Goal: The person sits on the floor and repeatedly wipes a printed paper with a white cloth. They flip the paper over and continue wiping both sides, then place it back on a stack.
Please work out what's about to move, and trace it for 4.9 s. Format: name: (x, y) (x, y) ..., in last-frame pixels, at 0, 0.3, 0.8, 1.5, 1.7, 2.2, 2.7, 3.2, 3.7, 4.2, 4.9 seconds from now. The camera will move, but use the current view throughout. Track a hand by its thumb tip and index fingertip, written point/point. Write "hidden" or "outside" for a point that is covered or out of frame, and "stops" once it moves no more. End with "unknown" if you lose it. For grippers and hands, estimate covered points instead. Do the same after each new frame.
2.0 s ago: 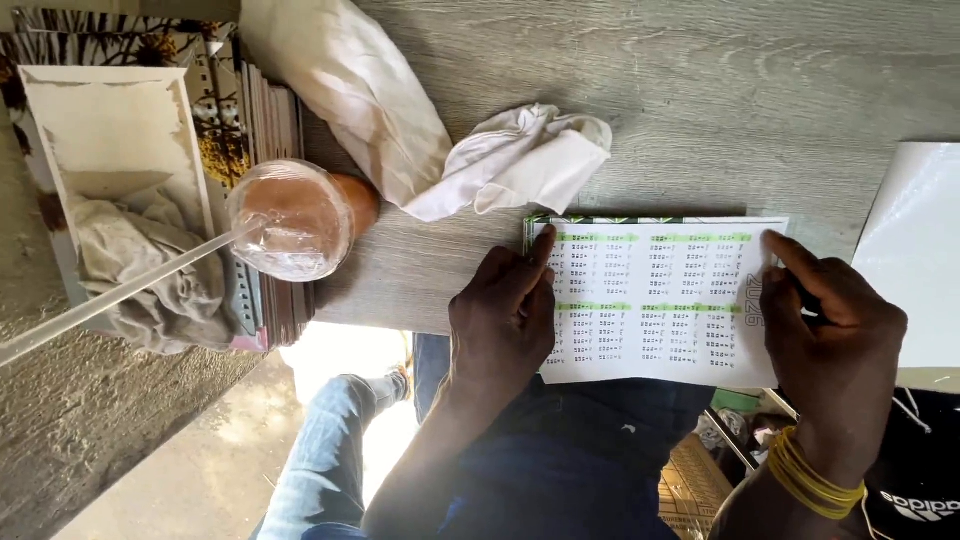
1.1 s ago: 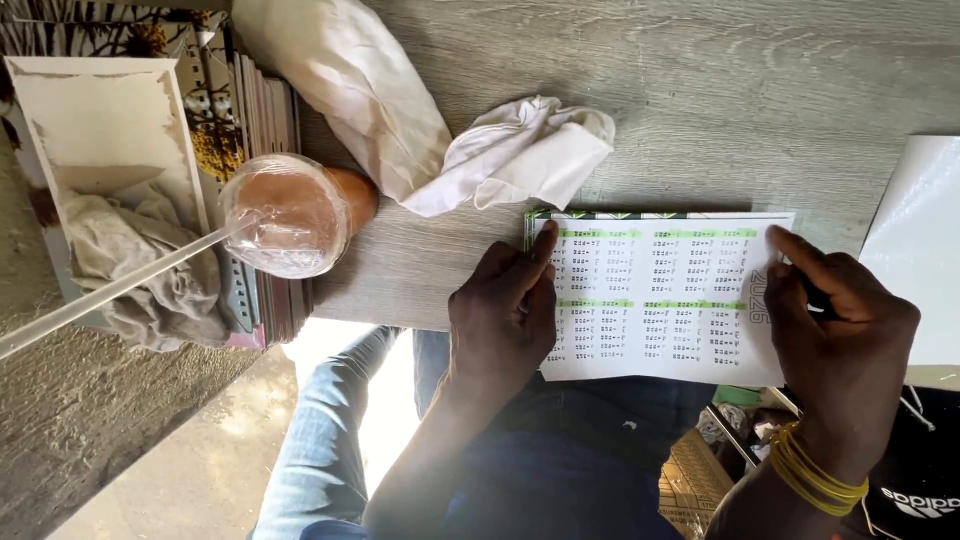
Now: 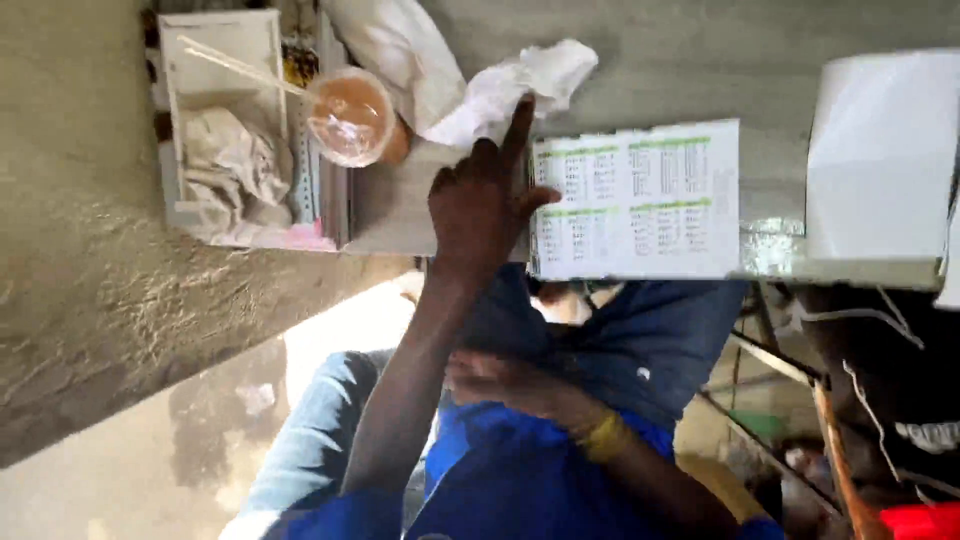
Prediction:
white cloth: (465, 93) (476, 80) (760, 190) (653, 195) (634, 166) (718, 206) (726, 229) (733, 210) (645, 257) (594, 275) (614, 247)
printed calendar sheet: (636, 202) (636, 202) (636, 202) (605, 165) (581, 166) (615, 188) (628, 183) (628, 188) (632, 196) (632, 208) (632, 200)
left hand: (562, 196)/(533, 116) (504, 123)/(508, 114) (550, 254)/(583, 179) (602, 196)/(580, 198) (591, 202)/(584, 189) (685, 193)/(673, 206) (685, 195)/(671, 205) (685, 196)/(669, 205) (623, 201)/(597, 200) (602, 199)/(581, 212) (592, 219)/(587, 195)
right hand: (458, 393)/(435, 352) (605, 404)/(586, 378) outside (672, 151)/(698, 143) (627, 167)/(635, 149) (722, 160)/(745, 174) (733, 193)/(754, 188) (737, 164)/(755, 163) (677, 268)/(700, 261) (617, 282)/(633, 274) (667, 205)/(693, 213)

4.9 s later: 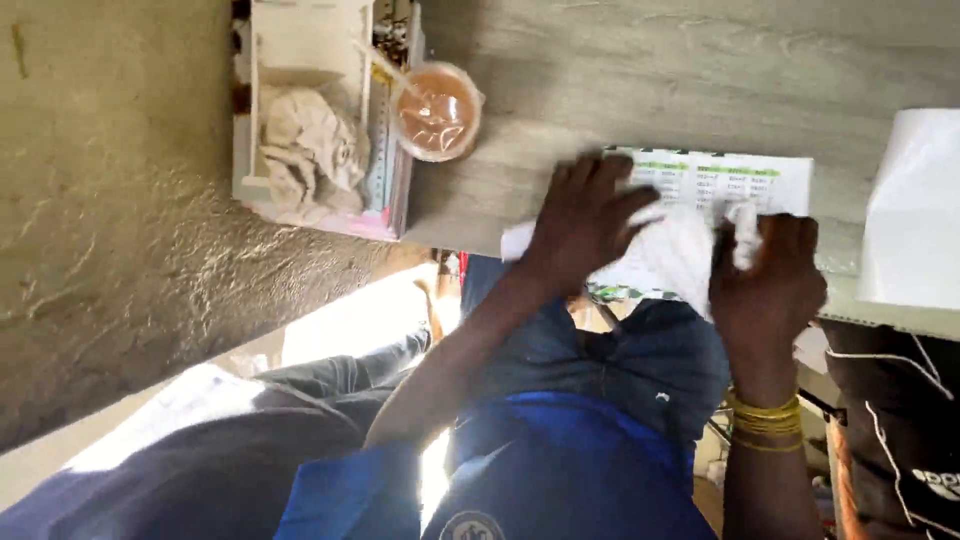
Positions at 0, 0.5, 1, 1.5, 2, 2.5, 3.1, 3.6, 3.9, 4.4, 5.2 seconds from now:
white cloth: (675, 252) (685, 304) (684, 254) (730, 274) (612, 198) (649, 183) (803, 268) (793, 260) (731, 188) (743, 214) (751, 265)
printed calendar sheet: (702, 207) (705, 211) (705, 200) (681, 208) (754, 188) (777, 206) (703, 193) (703, 194) (695, 245) (700, 256) (689, 184)
left hand: (658, 222)/(657, 197) (618, 273)/(651, 258) (632, 239)/(652, 224) (674, 250)/(688, 261) (668, 258)/(692, 261) (678, 262)/(700, 257) (751, 230)/(763, 238) (755, 229)/(765, 236) (682, 194)/(708, 163) (681, 212)/(757, 154) (714, 254)/(767, 209)
right hand: (737, 216)/(764, 227) (736, 215)/(764, 220) (732, 219)/(764, 230) (710, 193)/(736, 174) (610, 184)/(618, 169) (638, 178)/(653, 157) (803, 230)/(822, 234) (806, 223)/(826, 210) (789, 169)/(820, 164) stops

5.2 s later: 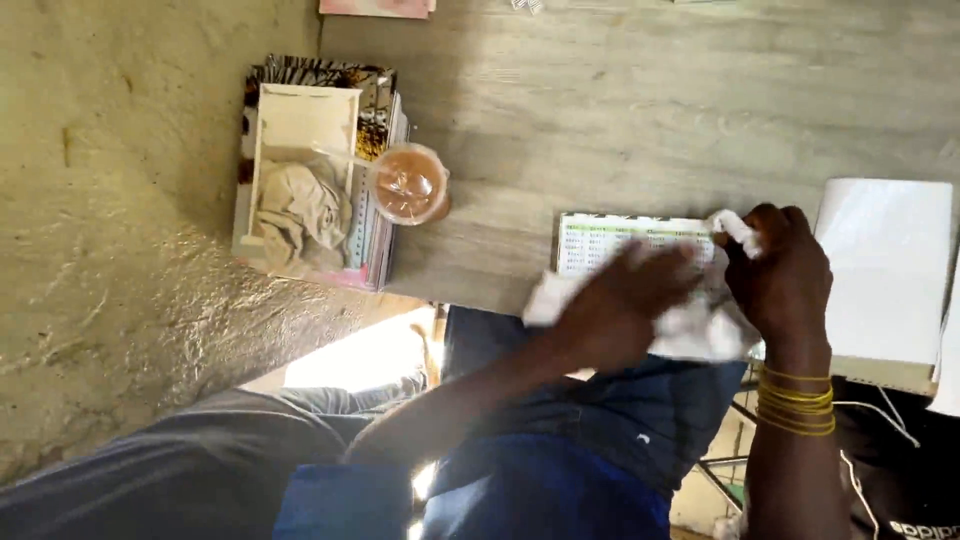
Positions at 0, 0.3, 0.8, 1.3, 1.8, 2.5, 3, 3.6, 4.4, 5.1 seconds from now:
white cloth: (693, 322) (671, 268) (582, 296) (706, 325) (709, 313) (682, 361) (684, 363) (665, 327) (645, 296) (628, 355)
printed calendar sheet: (638, 247) (649, 314) (602, 267) (637, 270) (645, 276) (642, 261) (641, 252) (650, 275) (642, 303) (641, 274)
left hand: (659, 312)/(699, 273) (629, 259)/(667, 214) (672, 346)/(698, 315) (682, 301)/(695, 237) (688, 288)/(699, 228) (667, 345)/(698, 278) (677, 338)/(696, 265) (663, 305)/(670, 217) (641, 261)/(659, 185) (623, 338)/(631, 276)
right hand: (723, 236)/(744, 237) (719, 238)/(742, 240) (608, 249)/(600, 223) (746, 310)/(752, 301) (737, 251)/(762, 254) (715, 340)/(730, 330) (715, 297)/(740, 302) (683, 238)/(701, 234) (654, 229)/(673, 217) (649, 316)/(669, 298)

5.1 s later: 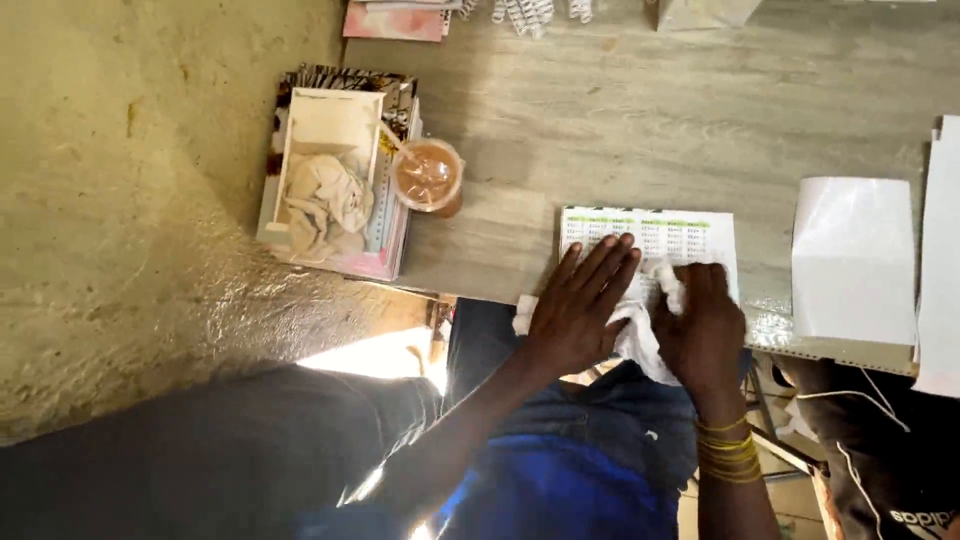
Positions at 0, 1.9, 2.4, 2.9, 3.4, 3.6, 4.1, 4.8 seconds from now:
white cloth: (639, 330) (529, 190) (532, 183) (541, 158) (524, 161) stops
printed calendar sheet: (648, 255) outside outside hidden hidden hidden hidden hidden
printed calendar sheet: (854, 258) (854, 258) (854, 258) (854, 258) (869, 262) (884, 259) (855, 335) (784, 275)
left hand: (634, 315)/(640, 252) (545, 177)/(556, 146) (539, 165)/(557, 134) (585, 172)/(559, 107) (597, 292)/(604, 271) (612, 302)/(619, 283) (744, 301)/(710, 233) (663, 294)/(640, 222)
right hand: (656, 299)/(674, 282) outside (887, 15)/(879, 37) (932, 267)/(928, 238) (833, 358)/(834, 327) (832, 340)/(835, 326) outside (907, 321)/(917, 319)

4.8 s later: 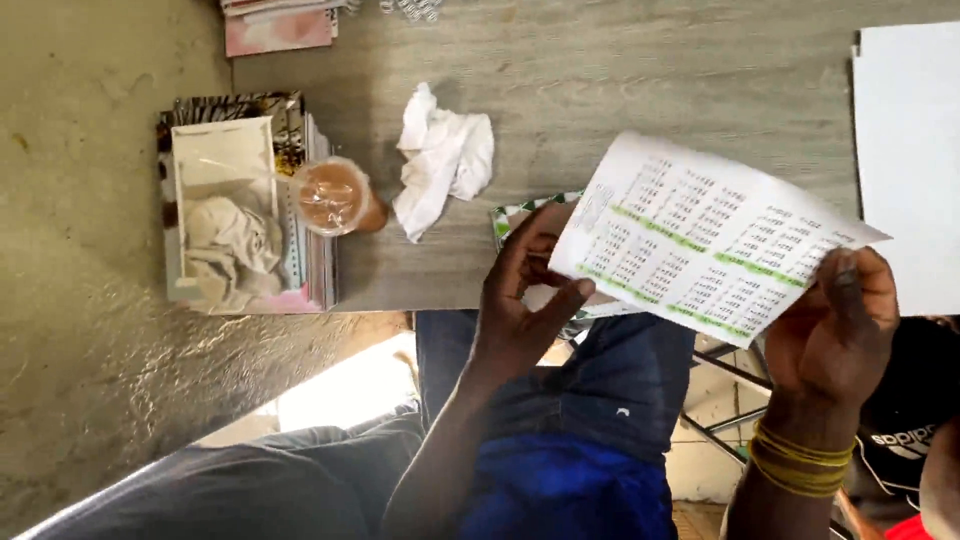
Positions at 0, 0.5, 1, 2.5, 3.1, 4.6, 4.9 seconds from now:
printed calendar sheet: (705, 240) (625, 246) (713, 351) (573, 230) (579, 224) stops
left hand: (585, 283)/(551, 211) (604, 273)/(565, 217) (665, 312)/(646, 276) (506, 252)/(512, 236) (510, 248)/(513, 223) (504, 248)/(500, 207) (505, 247)/(500, 207)
right hand: (839, 262)/(848, 259) (825, 285)/(942, 252) (780, 307)/(782, 312) (658, 200)/(658, 185) stops

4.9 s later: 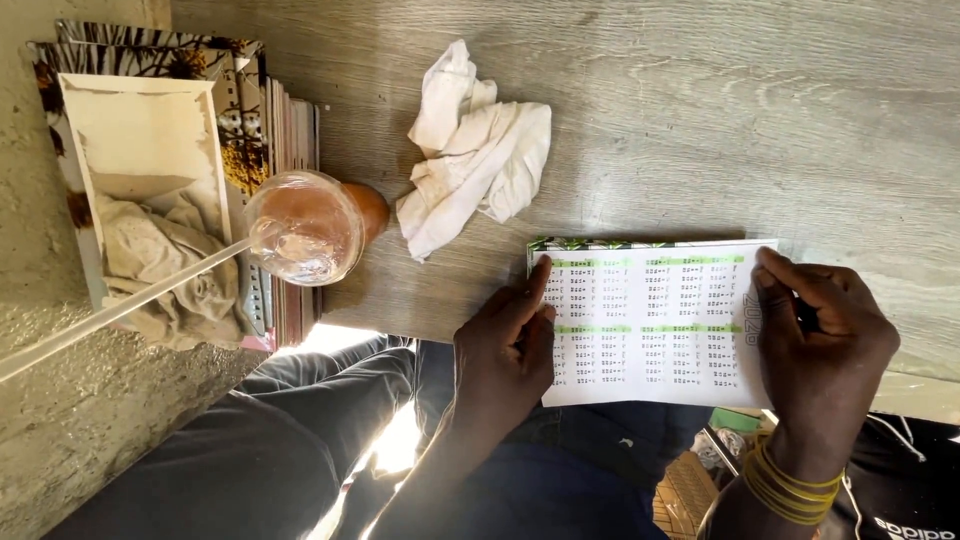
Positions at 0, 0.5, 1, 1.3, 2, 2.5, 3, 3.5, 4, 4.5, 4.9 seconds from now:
white cloth: (471, 150) (471, 150) (471, 150) (471, 150) (471, 150) (471, 150) (471, 150) (477, 359) outside (680, 373) (663, 334)
printed calendar sheet: (653, 322) (653, 323) (652, 323) (652, 323) (653, 340) (640, 388) (631, 413) (631, 413) (631, 413) (620, 367) (620, 289)
left hand: (542, 312)/(546, 262) (540, 311)/(544, 262) (541, 311)/(542, 261) (541, 311)/(543, 260) (550, 317)/(542, 266) (550, 331)/(542, 271) (516, 279)/(470, 224) (479, 496)/(479, 460) outside/(526, 539) (616, 414)/(597, 401) (591, 338)/(598, 343)
right hand: (762, 276)/(771, 253) (762, 274)/(769, 253) (761, 273)/(768, 254) (761, 273)/(768, 253) (842, 324)/(840, 276) outside outside/(470, 499) outside/(628, 463) outside/(861, 490) (790, 354)/(812, 322) (697, 255)/(690, 250)

